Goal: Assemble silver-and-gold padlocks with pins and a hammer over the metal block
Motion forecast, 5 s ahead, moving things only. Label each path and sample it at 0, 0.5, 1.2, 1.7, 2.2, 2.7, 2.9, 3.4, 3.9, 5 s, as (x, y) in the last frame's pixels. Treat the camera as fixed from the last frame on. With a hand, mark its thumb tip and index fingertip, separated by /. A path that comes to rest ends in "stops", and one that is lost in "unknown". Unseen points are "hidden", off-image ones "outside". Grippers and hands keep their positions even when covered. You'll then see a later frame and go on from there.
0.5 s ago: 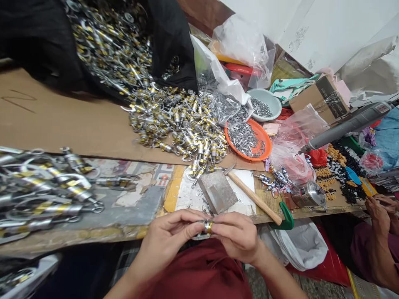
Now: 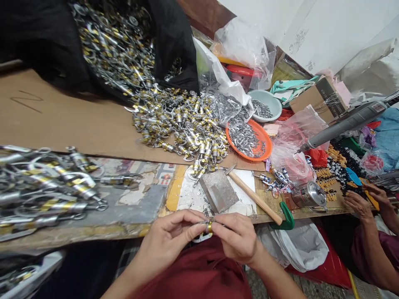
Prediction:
silver-and-gold padlock: (209, 227) (208, 231) (208, 236) (205, 240) (203, 242) (204, 242) (203, 242) (207, 242) (206, 244) (197, 250)
left hand: (205, 226)/(206, 229) (205, 230)/(206, 233) (209, 231)/(209, 229) (206, 231)/(206, 230) (205, 234)/(205, 233) (206, 235)/(205, 233) (206, 236)/(205, 233) (206, 235)/(205, 232) (207, 236)/(206, 234) (200, 243)/(199, 242)
right hand: (220, 231)/(209, 229) (219, 237)/(206, 235) (213, 241)/(206, 238) (207, 247)/(203, 242) (209, 250)/(203, 245) (209, 249)/(203, 245) (209, 250)/(203, 245) (214, 245)/(207, 243) (213, 248)/(206, 245) (203, 254)/(195, 252)

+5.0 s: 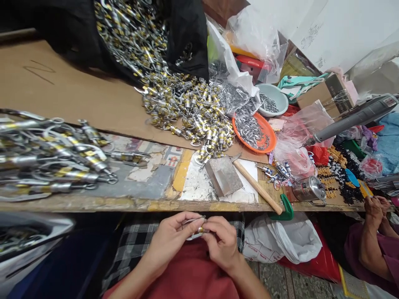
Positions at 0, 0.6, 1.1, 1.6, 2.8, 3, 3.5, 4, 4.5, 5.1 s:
silver-and-gold padlock: (201, 229) (213, 219) (215, 223) (213, 202) (215, 187) stops
left hand: (204, 223)/(202, 223) (208, 219)/(210, 220) (208, 224)/(215, 225) (214, 206)/(205, 182) (214, 184)/(210, 166) stops
right hand: (206, 233)/(199, 231) (220, 235)/(210, 230) (224, 235)/(213, 231) (216, 215)/(213, 203) (245, 155)/(243, 154) (225, 181)/(218, 187) (222, 182)/(215, 186) (218, 180)/(214, 185) (217, 179)/(212, 184) (218, 177)/(213, 181)

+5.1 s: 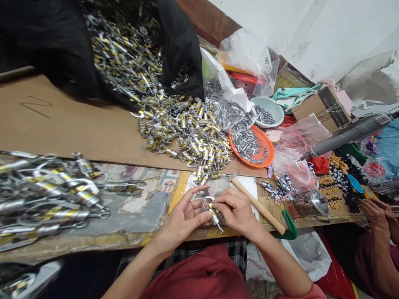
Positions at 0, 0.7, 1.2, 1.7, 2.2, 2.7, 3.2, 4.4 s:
left hand: (213, 211)/(208, 188) (215, 211)/(208, 188) (215, 210)/(209, 187) (214, 211)/(209, 187) (215, 214)/(210, 190) (216, 218)/(211, 194) (218, 218)/(207, 202) (216, 219)/(211, 199)
right hand: (215, 202)/(211, 206) (238, 207)/(233, 200) (237, 210)/(231, 198) (237, 210)/(233, 195) (237, 210)/(237, 193) (237, 209)/(233, 196) (237, 209)/(234, 194) (238, 206)/(233, 194)

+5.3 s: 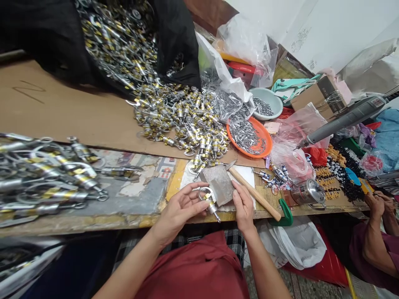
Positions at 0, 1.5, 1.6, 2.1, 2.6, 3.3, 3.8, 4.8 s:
wooden-handled hammer: (252, 190) (252, 190) (252, 190) (252, 190) (252, 190) (251, 190) (250, 203) (257, 184)
left hand: (211, 202)/(208, 186) (210, 202)/(207, 187) (209, 202)/(207, 187) (209, 201)/(204, 187) (205, 200)/(201, 186) (209, 199)/(207, 184) (211, 198)/(205, 181) (204, 212)/(201, 185)
right hand: (235, 193)/(231, 181) (235, 196)/(232, 183) (235, 196)/(232, 183) (237, 196)/(235, 183) (223, 205)/(222, 189) (245, 185)/(244, 181) (253, 220)/(248, 201) (255, 186)/(253, 177)

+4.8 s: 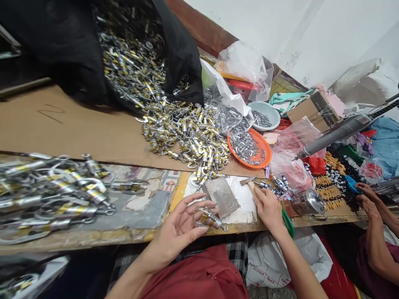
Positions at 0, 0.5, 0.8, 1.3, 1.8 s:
silver-and-gold padlock: (211, 218) (81, 230) (41, 202) hidden hidden
wooden-handled hammer: (257, 194) (258, 180) (258, 180) hidden hidden
left hand: (207, 225)/(203, 198) (89, 226)/(68, 206) (55, 197)/outside (185, 180)/(180, 167) (217, 188)/(215, 181)
right hand: (256, 197)/(253, 187) (221, 170)/(221, 162) (221, 166)/(219, 163) (235, 164)/(228, 161) (245, 192)/(242, 184)

